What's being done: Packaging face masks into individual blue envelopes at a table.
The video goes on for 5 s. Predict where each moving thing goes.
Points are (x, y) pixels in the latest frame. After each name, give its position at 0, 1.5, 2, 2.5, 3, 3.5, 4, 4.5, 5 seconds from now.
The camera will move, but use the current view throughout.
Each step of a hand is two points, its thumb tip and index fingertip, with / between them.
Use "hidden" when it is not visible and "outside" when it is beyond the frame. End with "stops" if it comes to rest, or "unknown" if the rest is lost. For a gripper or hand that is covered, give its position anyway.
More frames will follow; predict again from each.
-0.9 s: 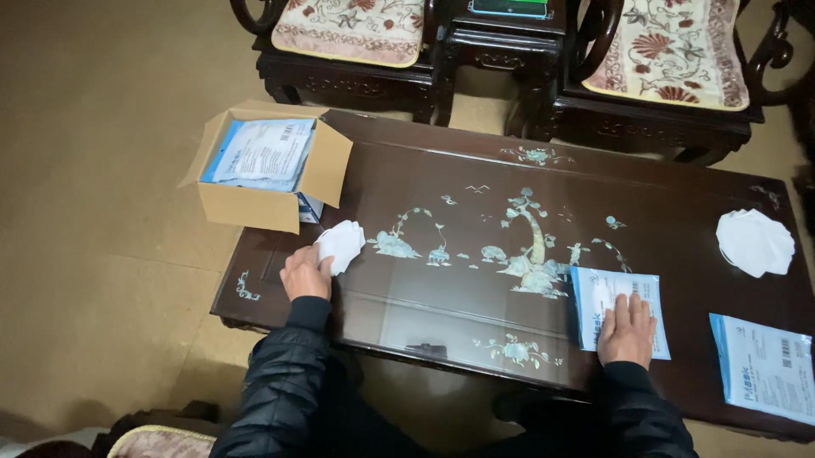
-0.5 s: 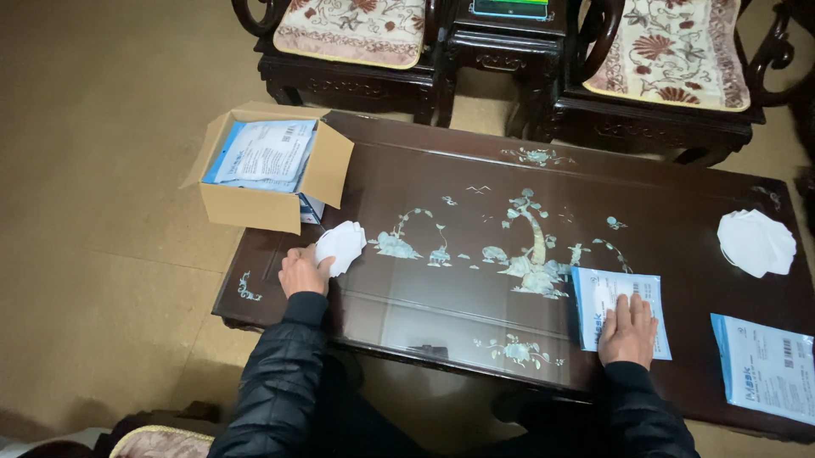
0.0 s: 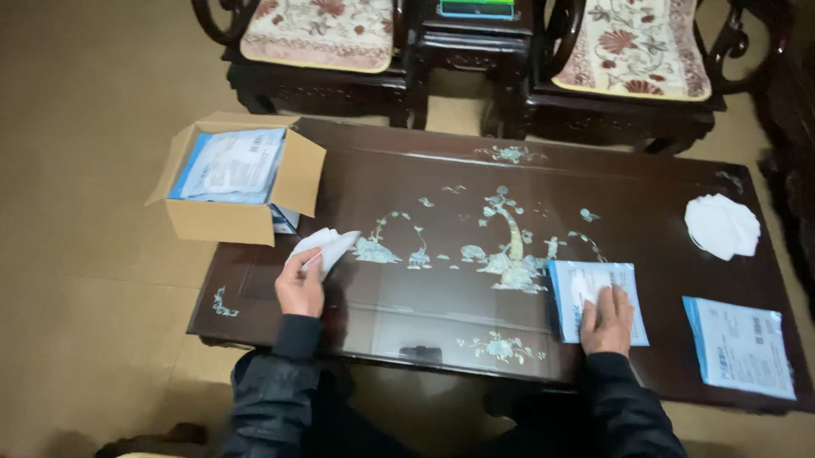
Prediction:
white folded face mask: (334, 252) (465, 297) (458, 296) (459, 292) (465, 295) (475, 300) (468, 295) hidden hidden
blue printed mask envelope: (597, 302) (597, 302) (597, 302) (595, 299) (590, 298) (522, 290) (502, 299) (498, 301) (495, 304)
left hand: (320, 259)/(318, 253) (458, 296)/(460, 291) (423, 260)/(454, 271) (462, 282)/(456, 278) (465, 285)/(460, 285) (476, 298)/(472, 295) (471, 286)/(464, 286) (510, 298)/(495, 289) (494, 298)/(486, 300)
right hand: (586, 302)/(606, 287) (485, 282)/(477, 285) (472, 292)/(480, 285) (560, 292)/(577, 283) (557, 302)/(561, 305) (501, 301)/(503, 303) (513, 296)/(524, 275) (506, 299)/(519, 275) (500, 302)/(514, 277)

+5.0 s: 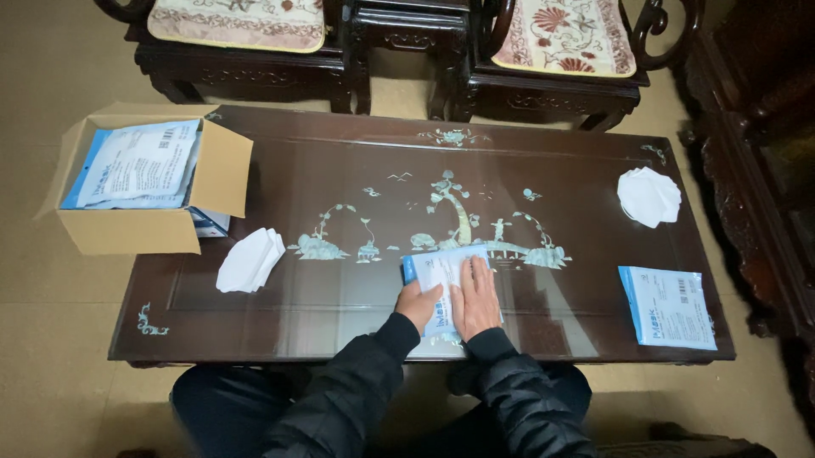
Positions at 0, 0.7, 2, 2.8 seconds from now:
blue printed mask envelope: (448, 290) (449, 292) (541, 281) (541, 281)
white folded face mask: (248, 261) (248, 261) (255, 256) (283, 253)
left hand: (447, 284)/(440, 286) (430, 289)/(415, 281) (249, 260)/(231, 252) (270, 265)/(262, 258)
right hand: (453, 288)/(465, 262) (443, 292)/(455, 263) (532, 277)/(540, 259) (534, 282)/(562, 264)

